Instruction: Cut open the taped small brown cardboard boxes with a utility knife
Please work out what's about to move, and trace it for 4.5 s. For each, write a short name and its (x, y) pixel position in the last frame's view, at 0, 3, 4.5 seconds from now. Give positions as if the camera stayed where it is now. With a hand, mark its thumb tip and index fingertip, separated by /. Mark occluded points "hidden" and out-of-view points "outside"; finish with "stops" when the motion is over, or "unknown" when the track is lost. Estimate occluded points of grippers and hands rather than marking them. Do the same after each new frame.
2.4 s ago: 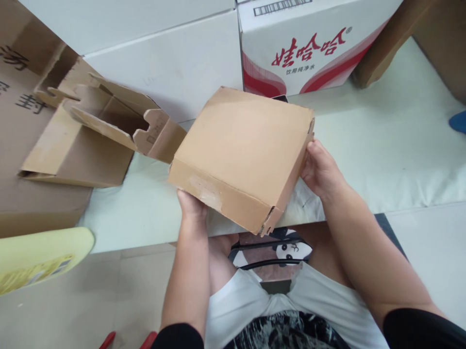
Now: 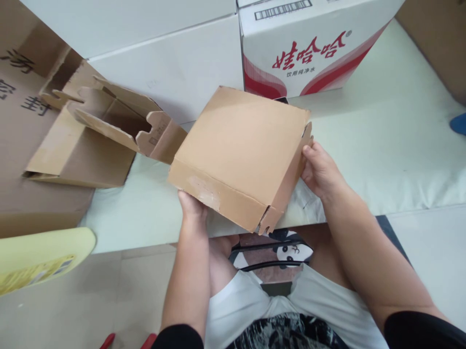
flattenable brown cardboard box: (242, 157) (237, 149) outside
left hand: (178, 169)/(195, 170) (181, 165)/(185, 160) (181, 168)/(188, 173)
right hand: (300, 145)/(296, 142) (312, 162)/(299, 153) (368, 73)/(384, 50)

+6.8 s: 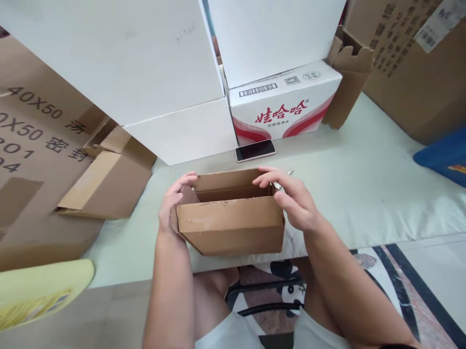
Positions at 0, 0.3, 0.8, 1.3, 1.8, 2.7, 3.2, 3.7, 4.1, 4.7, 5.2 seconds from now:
small taped brown cardboard box: (230, 213) (228, 214) (202, 198) (203, 201) (213, 206) (220, 193) (201, 189) (227, 196) (220, 205) (221, 204) (235, 202)
white utility knife: (282, 181) (282, 181) (282, 181) (282, 181) (282, 181) (282, 181) (282, 181) (282, 181) (282, 181) (274, 172) (315, 190)
left hand: (182, 192)/(192, 180) (166, 196)/(182, 193) (153, 217)/(161, 192) (184, 198)/(169, 193) (170, 204)/(178, 205) (212, 219)/(200, 188) (172, 206)/(176, 191) (209, 210)/(210, 213) (200, 206)/(201, 191) (201, 204)/(203, 189) (216, 203)/(218, 188)
right hand: (270, 195)/(261, 193) (257, 197)/(262, 201) (251, 197)/(253, 206) (230, 219)/(234, 223) (237, 200)/(236, 187) (258, 177)/(256, 175) (250, 185)/(248, 174) (242, 206)/(231, 197) (252, 196)/(241, 191) (268, 175)/(268, 170) (292, 165)/(295, 191)

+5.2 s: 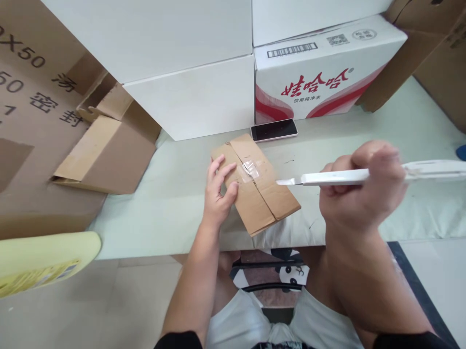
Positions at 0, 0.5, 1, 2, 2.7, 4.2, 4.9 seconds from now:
white utility knife: (364, 175) (300, 189) (279, 199) (274, 201) (284, 203) (283, 207) (283, 207)
right hand: (378, 135)/(353, 174) (272, 186)/(270, 187) (264, 193)/(262, 189) (263, 199)/(267, 196) (268, 197)/(271, 195) (264, 199)/(267, 195) (263, 200)/(267, 195)

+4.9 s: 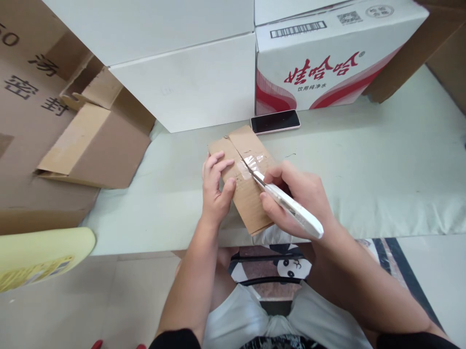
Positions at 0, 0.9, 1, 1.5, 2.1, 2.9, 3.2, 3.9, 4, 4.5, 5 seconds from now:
white utility knife: (288, 204) (283, 210) (282, 211) (283, 212) (280, 214) (283, 216) (288, 214) (289, 209) (289, 210) (298, 214) (313, 215)
right hand: (264, 195)/(269, 190) (261, 197)/(265, 194) (261, 197)/(265, 194) (261, 196)/(265, 194) (262, 197)/(265, 196) (262, 196)/(269, 197) (265, 196)/(269, 195) (265, 193)/(263, 200) (265, 192)/(262, 200) (269, 193)/(270, 201) (282, 201)/(284, 209)

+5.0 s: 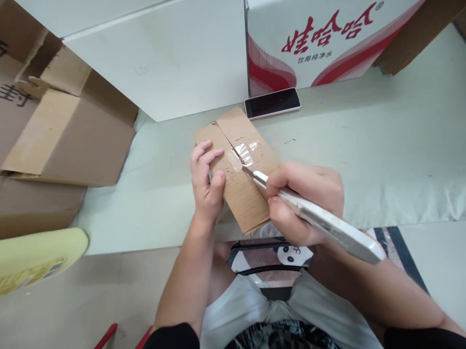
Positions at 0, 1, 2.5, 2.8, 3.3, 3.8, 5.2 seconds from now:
white utility knife: (315, 215) (323, 221) (322, 224) (317, 224) stops
right hand: (278, 198)/(280, 208) (282, 208)/(292, 213) (272, 203)/(288, 212) (269, 205)/(287, 213) (277, 207)/(288, 215) (276, 206)/(288, 215) (276, 206)/(283, 213)

